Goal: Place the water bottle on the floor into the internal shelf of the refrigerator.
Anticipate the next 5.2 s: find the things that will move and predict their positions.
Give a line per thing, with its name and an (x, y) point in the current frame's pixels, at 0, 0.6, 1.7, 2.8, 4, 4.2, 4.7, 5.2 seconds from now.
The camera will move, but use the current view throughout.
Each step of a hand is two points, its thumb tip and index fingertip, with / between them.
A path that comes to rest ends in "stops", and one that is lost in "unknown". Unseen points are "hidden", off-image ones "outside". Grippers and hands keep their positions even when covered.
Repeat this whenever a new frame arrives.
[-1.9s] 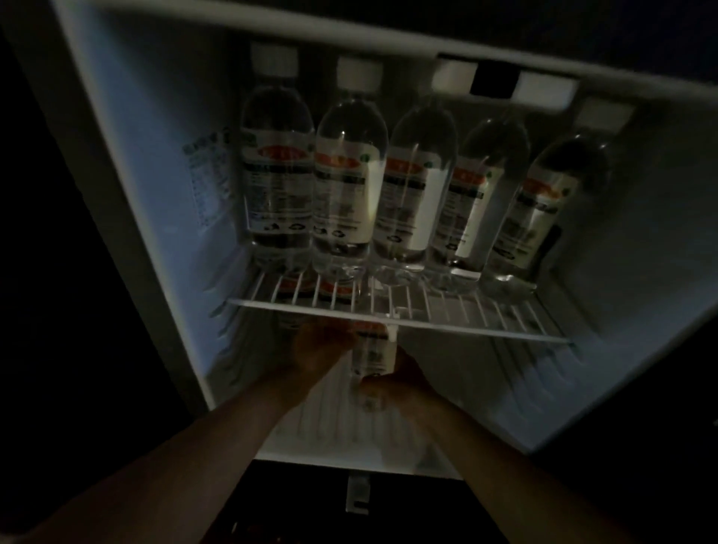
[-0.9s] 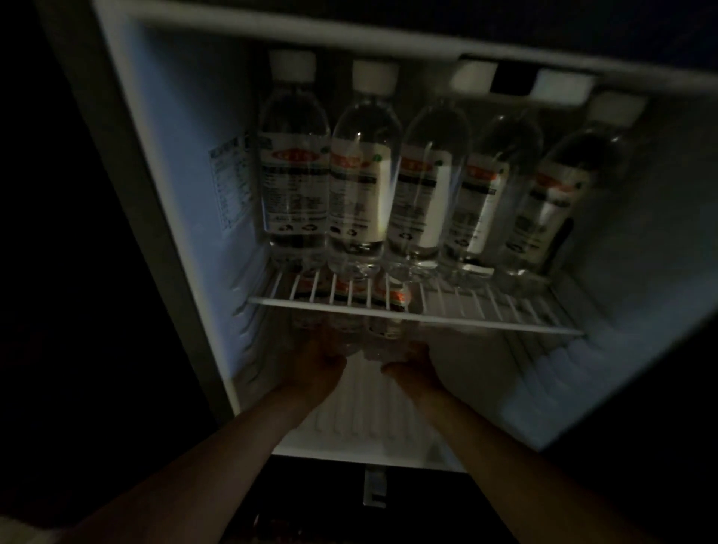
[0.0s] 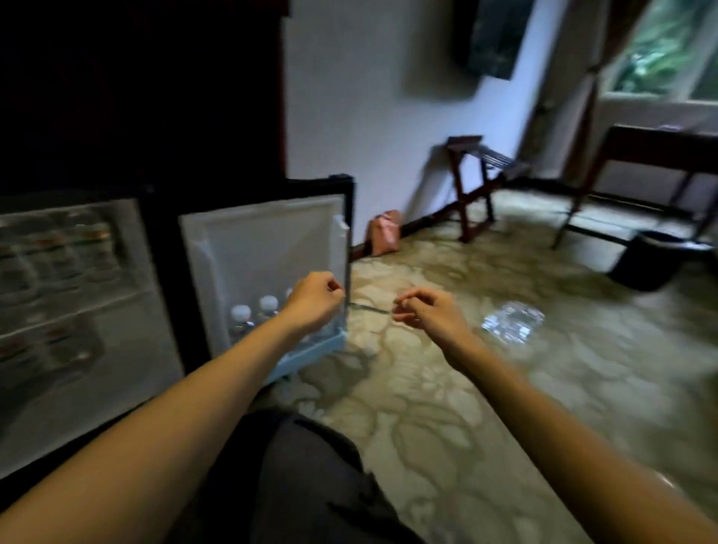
clear water bottle with white cap: hidden (676, 512) (582, 537) (157, 351) (108, 349) (118, 342) (108, 337) (98, 330)
left hand: (338, 291)/(347, 301) (653, 460)/(662, 471) (543, 463)/(547, 472) (182, 363)/(175, 338) (89, 360)/(95, 343) (86, 361)/(94, 342) (60, 362)/(63, 349) (44, 375)/(43, 365)
right hand: (407, 305)/(397, 308) (689, 507)/(672, 504) (577, 504)/(574, 496) (155, 309)/(138, 296) (111, 376)/(118, 352) (110, 362)/(122, 347) unknown

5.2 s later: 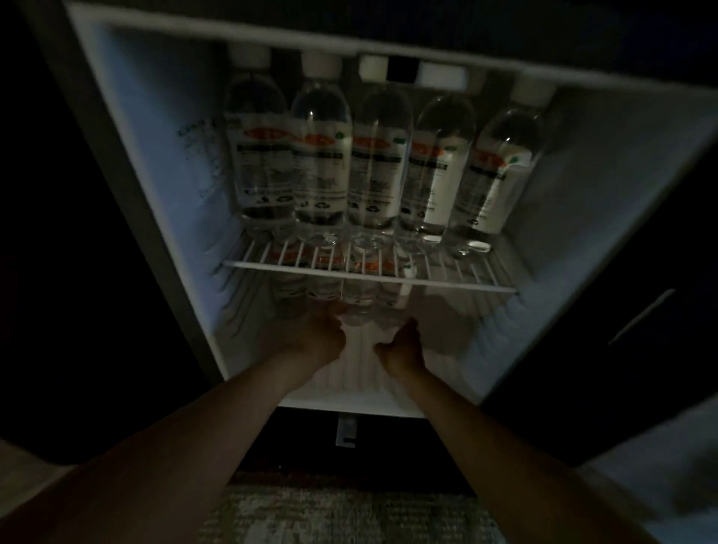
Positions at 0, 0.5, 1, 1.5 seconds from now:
left hand: (338, 330)/(341, 308) outside unknown
right hand: (376, 343)/(412, 314) (276, 511)/outside unknown

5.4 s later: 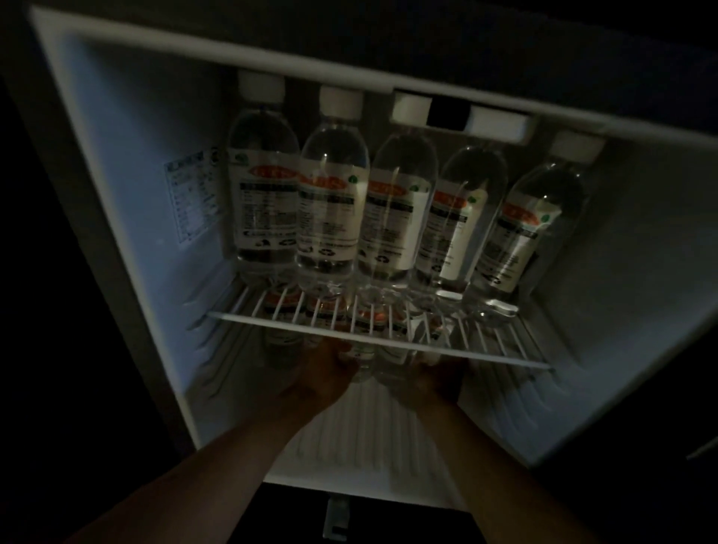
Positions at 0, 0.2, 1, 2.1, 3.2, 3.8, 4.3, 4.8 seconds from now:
clear water bottle with white cap: hidden hidden hidden hidden hidden hidden (290, 424) (276, 397)
left hand: (350, 364)/(346, 350) (342, 376)/(352, 354) unknown

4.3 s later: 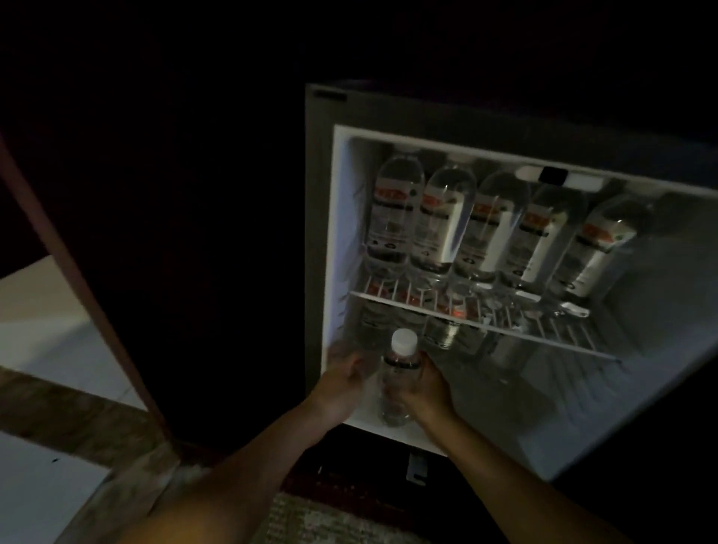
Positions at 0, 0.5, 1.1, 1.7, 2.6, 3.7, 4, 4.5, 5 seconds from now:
clear water bottle with white cap: (399, 378) (390, 361) (374, 335) (377, 327) stops
left hand: (363, 368)/(371, 354) (354, 337)/(375, 350) (369, 358)/(381, 340) (366, 341)/(381, 336) unknown
right hand: (373, 371)/(386, 359) (372, 388)/(393, 355) (366, 355)/(384, 337) (372, 368)/(390, 338) unknown

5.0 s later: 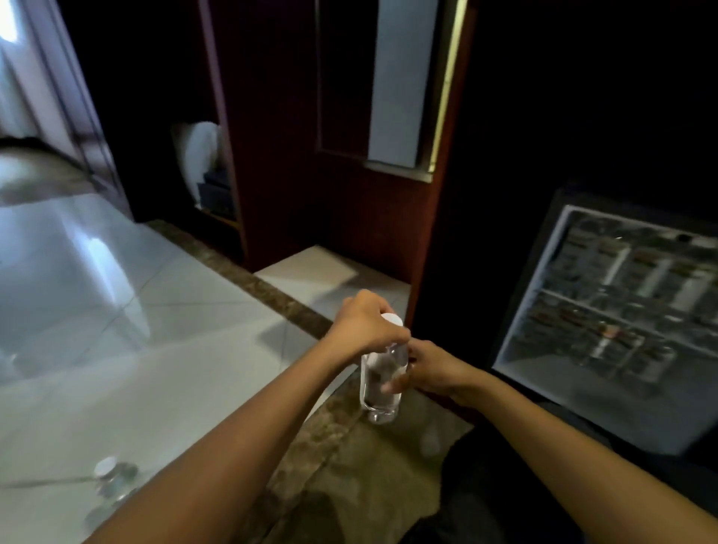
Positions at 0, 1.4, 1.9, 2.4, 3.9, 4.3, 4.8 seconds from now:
clear water bottle with white cap: (383, 371) (577, 370) (568, 337) stops
clear water bottle with white cap: (195, 483) (195, 483) (195, 483) (195, 483) (195, 483) (195, 483) (201, 498)
left hand: (407, 337)/(402, 327) (557, 339)/(550, 335) (546, 336)/(539, 334) (544, 334)/(542, 336) (148, 491)/(154, 489) (194, 477)/(186, 443) (206, 485)/(205, 476)
right hand: (380, 389)/(375, 350) (565, 368)/(572, 355) (553, 334)/(565, 325) (554, 359)/(571, 358) (204, 470)/(198, 476) (224, 463)/(220, 467) (258, 471)/(254, 474)

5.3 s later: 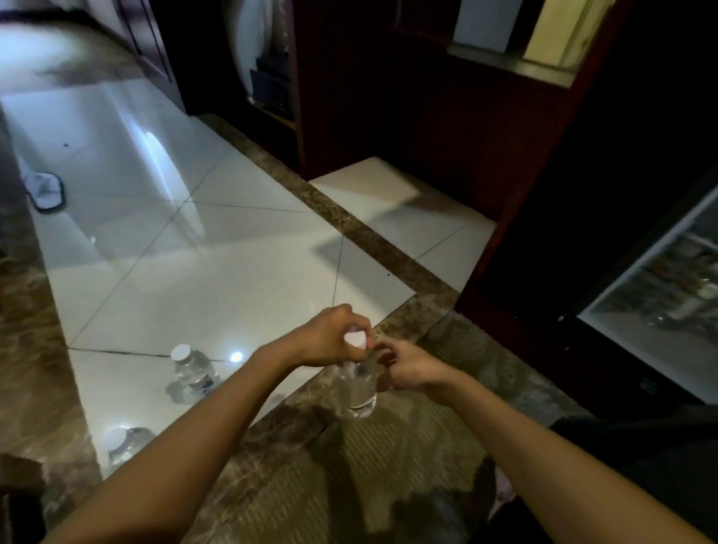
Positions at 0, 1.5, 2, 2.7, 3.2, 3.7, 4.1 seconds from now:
clear water bottle with white cap: (358, 376) outside outside outside outside stops
left hand: (372, 352)/(374, 342) outside (691, 300)/(690, 301) (675, 304)/(678, 301) (654, 312)/(645, 306) (566, 256)/(579, 263) (325, 302)/(346, 304)
right hand: (376, 387)/(363, 354) (704, 327)/(714, 315) (707, 327)/outside (702, 314)/outside (713, 332)/(703, 334) (689, 248)/(680, 254) (397, 309)/(387, 313)

